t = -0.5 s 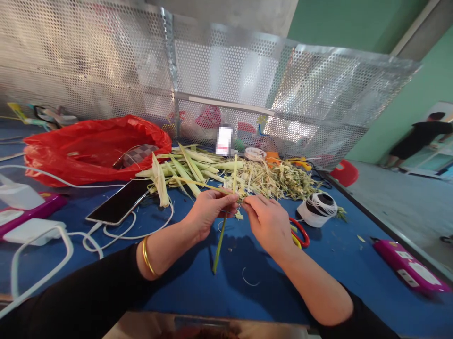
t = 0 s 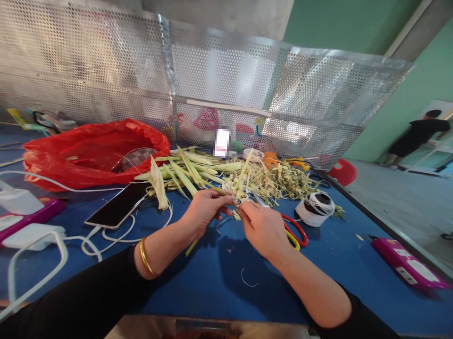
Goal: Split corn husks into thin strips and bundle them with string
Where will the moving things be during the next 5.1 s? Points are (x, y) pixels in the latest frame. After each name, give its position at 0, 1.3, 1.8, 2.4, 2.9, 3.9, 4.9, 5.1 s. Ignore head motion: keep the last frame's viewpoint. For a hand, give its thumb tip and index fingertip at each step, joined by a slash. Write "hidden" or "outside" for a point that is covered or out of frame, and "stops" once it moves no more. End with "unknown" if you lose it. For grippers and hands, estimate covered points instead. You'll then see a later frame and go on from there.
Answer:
knotted green corn husk strips: (235, 203) (239, 217) (243, 232) (230, 205) (227, 201) (233, 198) (239, 204) (236, 200)
left hand: (236, 198)/(235, 198) (246, 214)/(242, 221) (254, 233)/(251, 242) (229, 203)/(230, 203) (231, 200)/(233, 198) (232, 197)/(231, 195) (245, 212)/(245, 212) (239, 201)/(238, 201)
right hand: (240, 211)/(241, 218) (250, 191)/(248, 207) (235, 210)/(238, 216) (240, 214)/(235, 218) (237, 213)/(228, 209) (242, 202)/(240, 207) (246, 198)/(248, 199) (241, 205)/(242, 207)

